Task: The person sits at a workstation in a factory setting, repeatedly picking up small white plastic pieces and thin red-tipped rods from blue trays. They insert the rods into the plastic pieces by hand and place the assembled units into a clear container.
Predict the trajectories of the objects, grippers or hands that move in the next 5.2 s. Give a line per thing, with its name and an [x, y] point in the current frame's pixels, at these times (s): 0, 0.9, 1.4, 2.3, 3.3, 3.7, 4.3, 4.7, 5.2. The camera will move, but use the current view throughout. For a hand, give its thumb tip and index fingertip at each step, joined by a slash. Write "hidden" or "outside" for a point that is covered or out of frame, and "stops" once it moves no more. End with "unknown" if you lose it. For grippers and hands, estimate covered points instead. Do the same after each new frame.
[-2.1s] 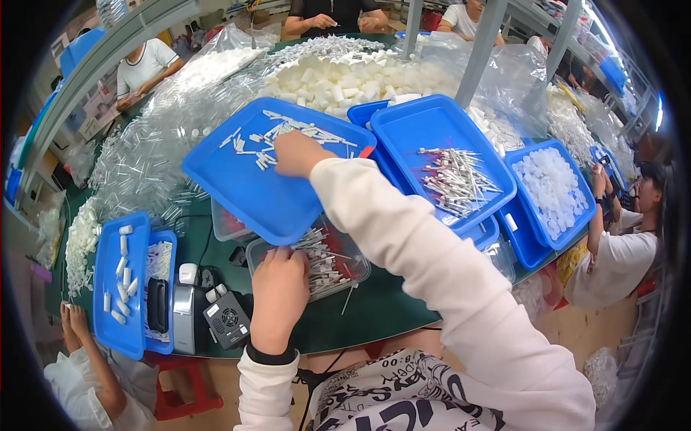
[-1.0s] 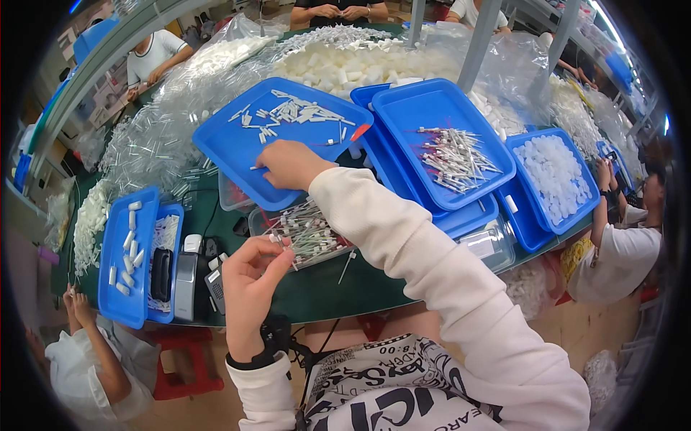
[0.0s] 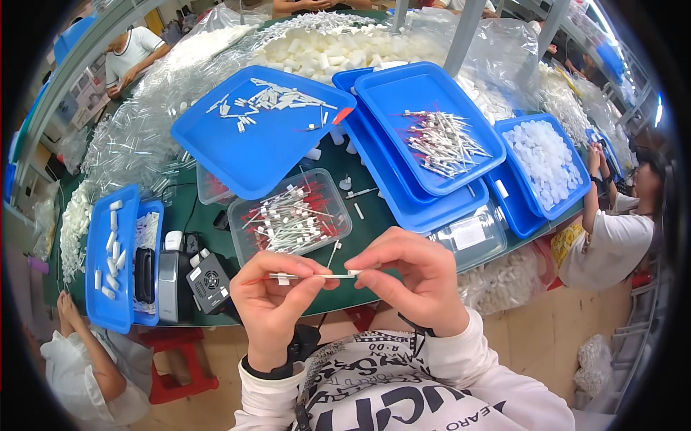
thin red-tipped rod with white collar: [307, 277] [337, 267] [366, 276] [368, 275] hidden hidden hidden hidden hidden
small white plastic sleeve: [355, 273] [379, 266] [377, 273] [378, 275] hidden hidden hidden hidden hidden
thin red-tipped rod with white collar: hidden hidden hidden hidden [270, 231] [283, 254] [347, 270] [367, 288] [375, 285]
small white plastic sleeve: hidden hidden hidden hidden hidden hidden [383, 256] [396, 282] [408, 277]
left hand: [318, 276]/[301, 269] [346, 270]/[340, 260] [351, 281]/[359, 265] [355, 281]/[361, 269] [268, 232]/[263, 225] [284, 262]/[268, 258] [324, 286]/[325, 279] [342, 296]/[346, 292] [346, 293]/[353, 291]
right hand: [364, 275]/[352, 260] [384, 273]/[376, 258] [383, 271]/[385, 261] [388, 281]/[393, 274] [301, 108]/[299, 100] [322, 106]/[323, 104] [389, 262]/[376, 248] [404, 283]/[391, 272] [407, 281]/[394, 270]

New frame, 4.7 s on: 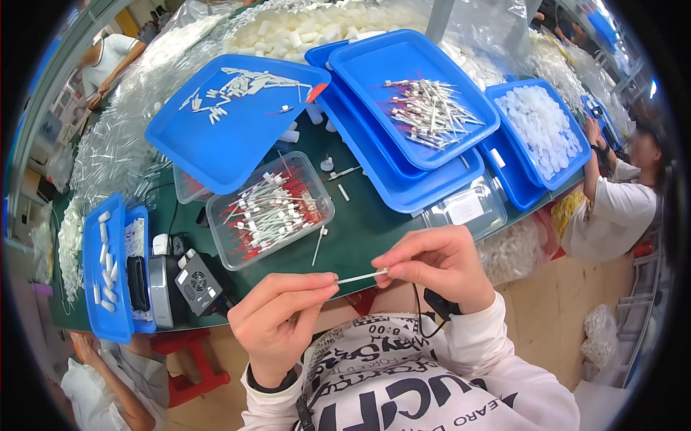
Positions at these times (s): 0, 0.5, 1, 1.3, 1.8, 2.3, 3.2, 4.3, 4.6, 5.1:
small white plastic sleeve: [383, 270] [396, 265] [373, 276] [370, 281] [366, 285] [368, 279] hidden hidden hidden hidden
thin red-tipped rod with white collar: hidden hidden hidden hidden hidden hidden hidden [273, 251] [308, 262] [351, 273]
small white plastic sleeve: hidden hidden hidden hidden hidden hidden hidden [319, 245] [362, 257] [378, 267]
left hand: [326, 289]/[329, 286] [330, 286]/[336, 284] [347, 286]/[339, 281] [345, 288]/[336, 278] [337, 289]/[333, 286] [338, 288]/[341, 284] [283, 235]/[279, 226] [250, 259]/[241, 240] [281, 270]/[270, 255] [334, 280]/[332, 272]
right hand: [393, 271]/[377, 260] [396, 268]/[381, 257] [375, 278]/[380, 269] [373, 281]/[376, 274] [367, 289]/[371, 278] [360, 287]/[361, 270] [367, 69]/[371, 62] [333, 248]/[315, 230] [372, 266]/[357, 247] [394, 271]/[391, 262]

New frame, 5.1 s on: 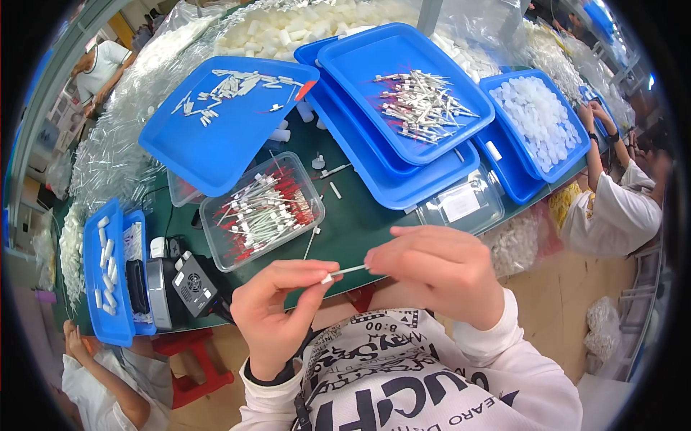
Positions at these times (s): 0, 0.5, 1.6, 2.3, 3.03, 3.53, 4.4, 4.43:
thin red-tipped rod with white collar: [339, 273] [346, 282] [421, 88] hidden hidden hidden hidden hidden
small white plastic sleeve: [367, 266] hidden [432, 85] hidden hidden hidden hidden hidden
thin red-tipped rod with white collar: hidden hidden hidden [237, 219] [287, 258] [323, 265] [339, 288] [339, 289]
small white plastic sleeve: hidden hidden hidden hidden [333, 268] [356, 258] [351, 283] [351, 283]
left hand: [323, 280]/[320, 272] [328, 286]/[331, 282] [271, 235]/[267, 228] [245, 225]/[240, 215] [280, 256]/[268, 242] [319, 273]/[319, 252] [325, 288]/[333, 277] [327, 288]/[333, 278]
right hand: [384, 270]/[380, 262] [363, 286]/[359, 268] [416, 93]/[422, 83] [277, 81]/[275, 75] [344, 271]/[331, 254] [360, 262]/[357, 248] [371, 285]/[362, 277] [371, 286]/[363, 278]

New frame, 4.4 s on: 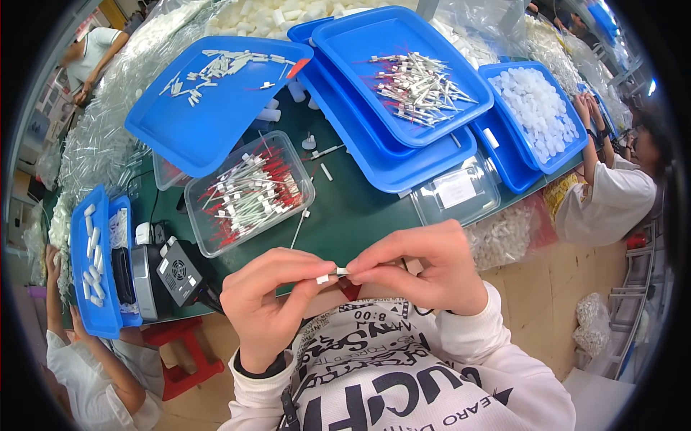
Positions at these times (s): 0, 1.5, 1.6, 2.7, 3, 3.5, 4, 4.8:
thin red-tipped rod with white collar: hidden hidden hidden [223, 225] [232, 218] [303, 226] [327, 242] [326, 256]
small white plastic sleeve: hidden hidden hidden hidden [243, 76] [346, 208] [346, 231] [337, 253]
left hand: [316, 275]/[323, 264] [270, 216]/[263, 193] [255, 207]/[248, 188] [226, 224]/[223, 211] [224, 226]/[233, 206] [275, 240]/[281, 225] [326, 251]/[325, 230] [318, 258]/[324, 244]
right hand: [364, 273]/[356, 264] [414, 125]/[413, 118] [426, 98]/[426, 94] [276, 70]/[282, 60] [250, 78]/[252, 75] [352, 215]/[339, 203] [364, 234]/[358, 227] [354, 252]/[352, 245]

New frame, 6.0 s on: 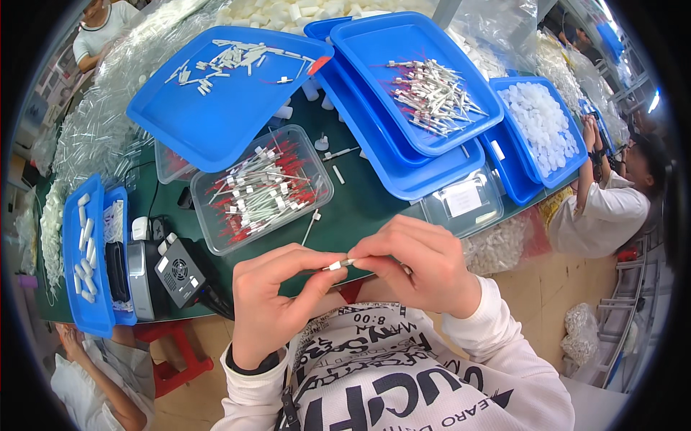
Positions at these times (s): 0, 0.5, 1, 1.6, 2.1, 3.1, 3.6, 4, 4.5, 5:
thin red-tipped rod with white collar: [337, 265] [341, 257] [442, 74] hidden hidden hidden hidden hidden hidden hidden
small white plastic sleeve: [351, 261] [355, 255] [455, 75] hidden hidden hidden hidden hidden hidden hidden
thin red-tipped rod with white collar: hidden hidden hidden hidden [298, 233] [361, 247] [369, 244] [367, 248] [366, 257] [364, 264]
small white plastic sleeve: hidden hidden hidden hidden [285, 52] [404, 236] [402, 237] [390, 244] [383, 254] [376, 262]
left hand: [337, 269]/[338, 256] [340, 267]/[340, 248] [271, 183]/[277, 169] [248, 206]/[246, 196] [278, 245]/[285, 249] [340, 255]/[340, 241] [351, 249]/[355, 236] [354, 257]/[351, 246] [357, 261]/[355, 253] [353, 267]/[356, 258]
right hand: [361, 262]/[363, 251] [357, 264]/[360, 245] [444, 78]/[450, 71] [309, 63]/[299, 64] [301, 57]/[285, 53] [405, 247]/[400, 222] [401, 245]/[397, 227] [398, 254]/[400, 240] [394, 259]/[397, 249] [377, 269]/[385, 254]

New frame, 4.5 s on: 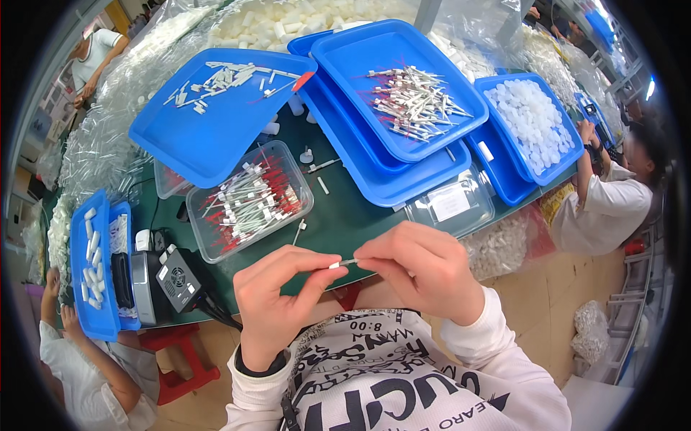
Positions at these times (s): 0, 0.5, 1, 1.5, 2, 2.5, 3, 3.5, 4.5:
thin red-tipped rod with white collar: [341, 263] [339, 270] [310, 246] [396, 71] hidden hidden hidden hidden hidden
small white plastic sleeve: [357, 260] [348, 267] [323, 243] [415, 70] hidden hidden hidden hidden hidden
thin red-tipped rod with white collar: hidden hidden hidden hidden hidden [207, 228] [318, 249] [329, 242] [340, 270]
small white plastic sleeve: hidden hidden hidden hidden hidden [240, 91] [337, 246] [364, 232] [352, 269]
left hand: [335, 267]/[331, 259] [332, 273]/[333, 264] [307, 250]/[302, 242] [251, 206]/[250, 195] [242, 204]/[240, 196] [195, 227]/[203, 221] [307, 255]/[316, 234] [322, 261]/[321, 231] [332, 273]/[333, 263]
right hand: [369, 264]/[370, 254] [351, 274]/[356, 259] [333, 251]/[326, 233] [404, 73]/[418, 66] [278, 85]/[269, 81] [248, 101]/[253, 90] [348, 253]/[340, 239] [367, 242]/[363, 228] [347, 278]/[355, 260]

